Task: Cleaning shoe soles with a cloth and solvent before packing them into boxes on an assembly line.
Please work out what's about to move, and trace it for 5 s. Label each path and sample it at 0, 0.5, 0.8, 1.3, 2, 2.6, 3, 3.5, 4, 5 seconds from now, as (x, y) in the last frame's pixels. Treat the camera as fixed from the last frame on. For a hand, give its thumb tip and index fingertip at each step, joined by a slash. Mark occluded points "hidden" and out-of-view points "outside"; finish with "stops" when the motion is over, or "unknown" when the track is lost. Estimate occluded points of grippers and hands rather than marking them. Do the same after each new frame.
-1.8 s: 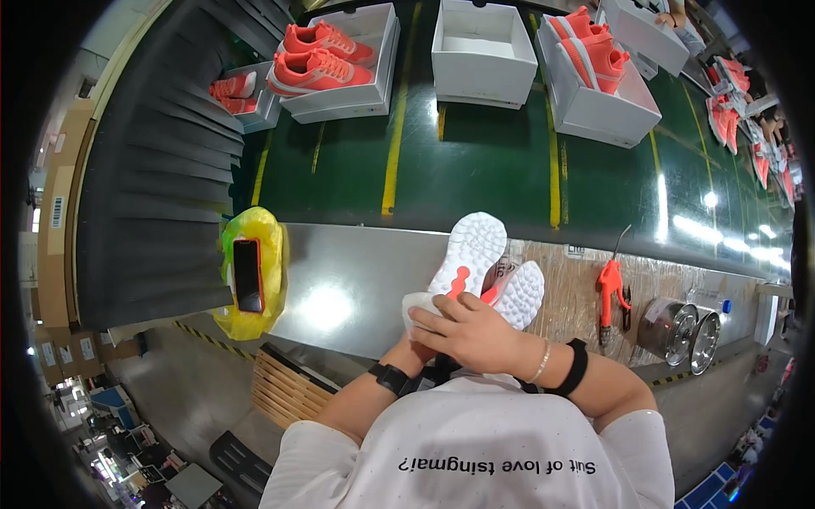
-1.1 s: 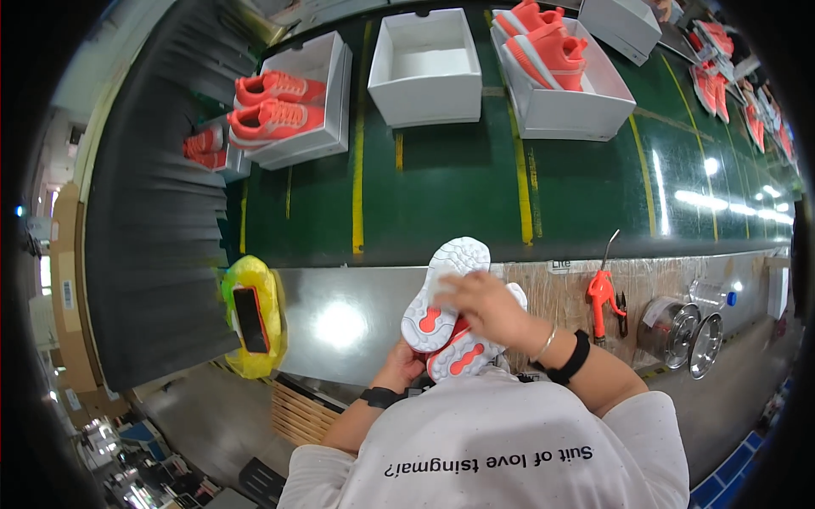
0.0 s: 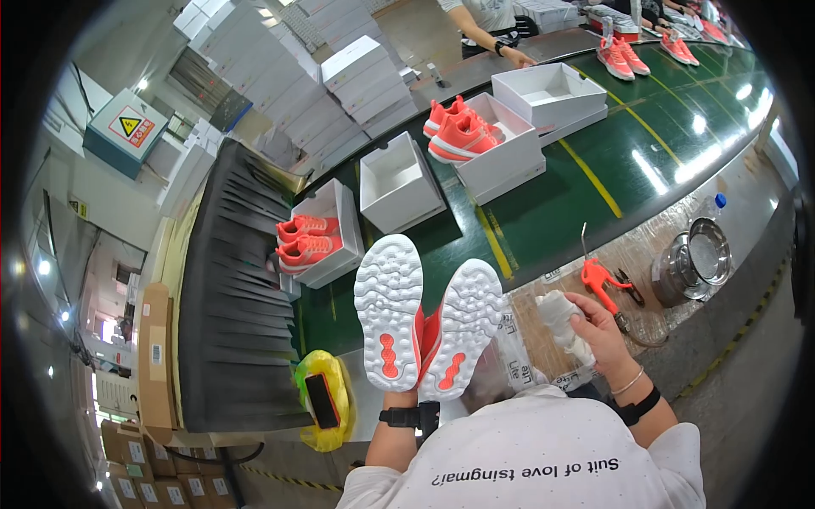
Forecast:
white cloth: (563, 324) (543, 302) (507, 308) (515, 318) (537, 319) (559, 317) stops
small black thread snips: (629, 286) (629, 286) (629, 286) (629, 286) (629, 286) (629, 286) hidden hidden hidden (556, 344)
right hand: (573, 318)/(564, 296) (551, 314)/(542, 297) (521, 329)/(505, 313) (523, 343)/(510, 329) (545, 344)/(534, 331) (551, 314)/(544, 300) (605, 280)/(603, 272) (630, 292)/(632, 284) (577, 325)/(582, 315) (558, 358)/(567, 342)

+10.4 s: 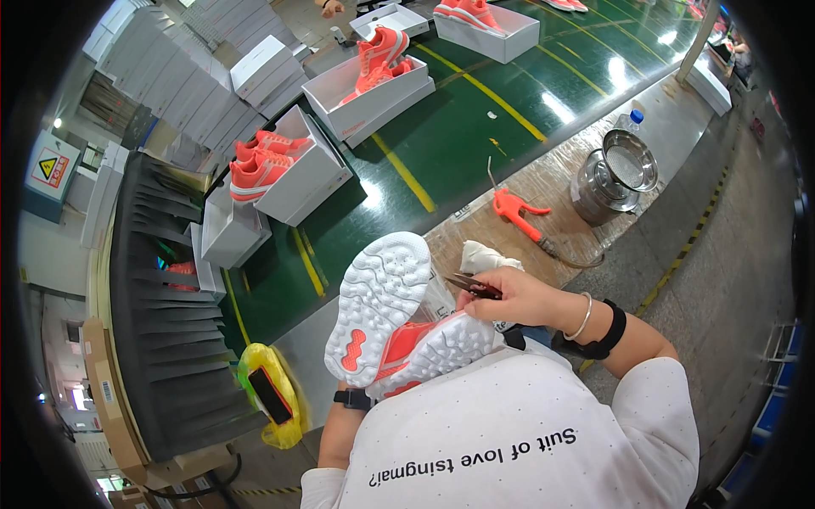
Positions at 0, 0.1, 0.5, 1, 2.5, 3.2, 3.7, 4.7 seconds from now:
pair of coral sneakers with white soles: (266, 164) (266, 164) (266, 164) (266, 164) (266, 164) (147, 184) (265, 296) (403, 352)
white cloth: (486, 258) (486, 258) (486, 258) (486, 258) (486, 258) (454, 280) (464, 259) (379, 260)
small black thread snips: (475, 286) (475, 291) (472, 302) (471, 273) (536, 206) stops
right hand: (469, 313)/(466, 312) (468, 322)/(467, 319) (472, 331)/(465, 321) (477, 292)/(465, 292) (522, 264)/(514, 243) (467, 303)/(450, 274) (478, 276)/(464, 248) (396, 270)/(376, 265)

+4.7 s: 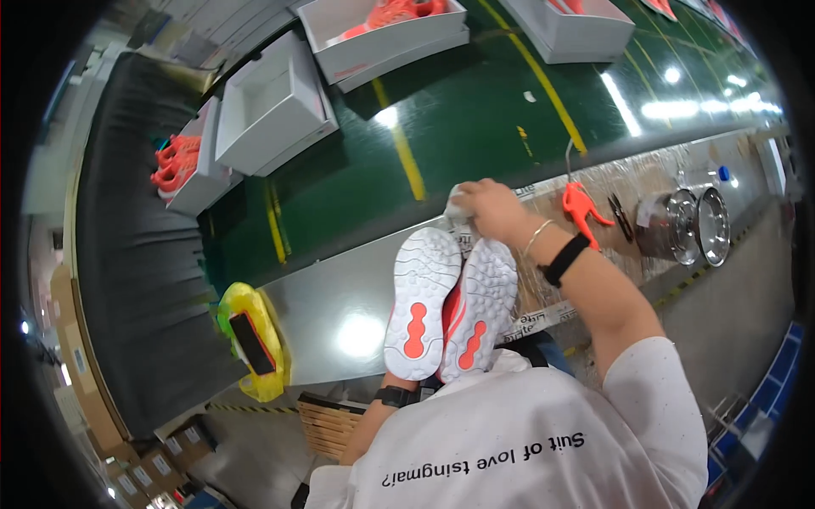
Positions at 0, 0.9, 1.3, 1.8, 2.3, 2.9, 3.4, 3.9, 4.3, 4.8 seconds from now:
pair of coral sneakers with white soles: (450, 307) (447, 274) (427, 232) (410, 201) (226, 168) (223, 133) (206, 147) stops
pair of coral sneakers with white soles: (395, 15) (395, 15) (395, 15) (395, 15) (395, 15) (395, 15) (366, 3) outside outside (392, 7)
white cloth: (458, 206) (524, 316) (494, 346) (367, 350) (494, 249) (491, 227) (499, 236) stops
left hand: (397, 328)/(419, 309) (433, 285)/(443, 268) (396, 250)/(402, 228) (369, 240)/(371, 215) (189, 187)/(199, 165) (210, 128)/(214, 128) (405, 25)/(392, 0) outside outside outside/(386, 3)
right hand: (475, 224)/(454, 211) (553, 323)/(532, 310) (531, 359)/(503, 361) (435, 372)/(393, 375) (522, 278)/(495, 262) (514, 260)/(497, 236) (504, 264)/(506, 233) (506, 263)/(507, 228) (505, 266)/(508, 230) (514, 263)/(517, 231)

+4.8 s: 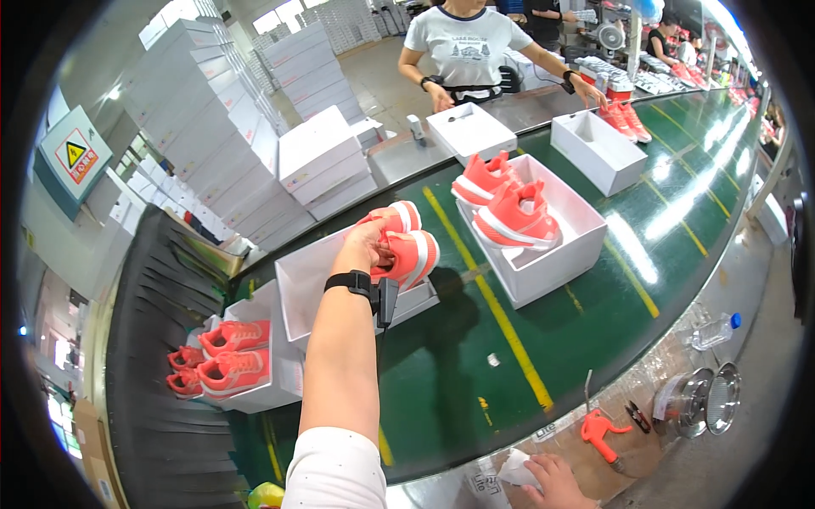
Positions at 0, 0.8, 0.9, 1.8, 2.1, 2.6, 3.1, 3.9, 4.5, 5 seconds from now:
pair of coral sneakers with white soles: (397, 246) (300, 328) (346, 419) hidden hidden hidden outside outside outside outside
white cloth: (517, 468) (541, 474) stops
orange air blow gun: (599, 431) (599, 431) (599, 431) (599, 431) (599, 431) (590, 408) outside outside outside outside
left hand: (387, 216)/(392, 228) (202, 337)/(254, 307) (239, 441)/(283, 405) unknown
right hand: (530, 488)/(532, 462) (555, 494)/(557, 475) (575, 470)/(560, 450) (589, 508)/(533, 498) (579, 452)/(590, 422) (596, 425)/(602, 399) outside outside outside outside

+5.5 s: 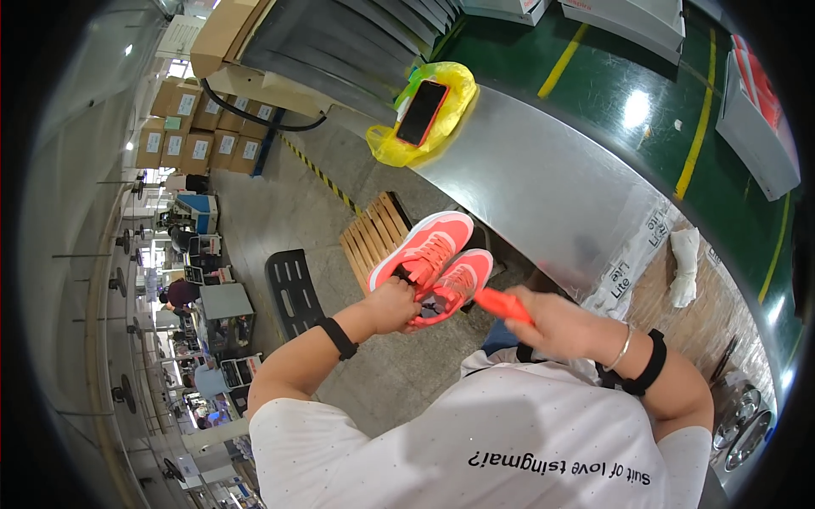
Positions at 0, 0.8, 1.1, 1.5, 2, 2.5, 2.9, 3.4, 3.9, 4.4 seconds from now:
pair of coral sneakers with white soles: (433, 267) (421, 251) (432, 223) (469, 212) (560, 165) (601, 184) (632, 200) (630, 207) (632, 213) (639, 212)
orange air blow gun: (504, 305) (557, 325) (578, 302) (636, 285) (701, 311) (710, 323) stops
left hand: (407, 327)/(403, 312) (398, 324)/(390, 303) (399, 302)/(394, 279) (428, 281)/(428, 250) (459, 128)/(513, 135) unknown
right hand: (510, 333)/(509, 310) (563, 331)/(565, 314) (567, 324)/(563, 294) (619, 308)/(626, 275) (683, 330)/(712, 321) (735, 224)/(712, 191) (739, 235)/(716, 200) (742, 248)/(716, 208) (740, 258)/(712, 213) (739, 256)/(709, 211)

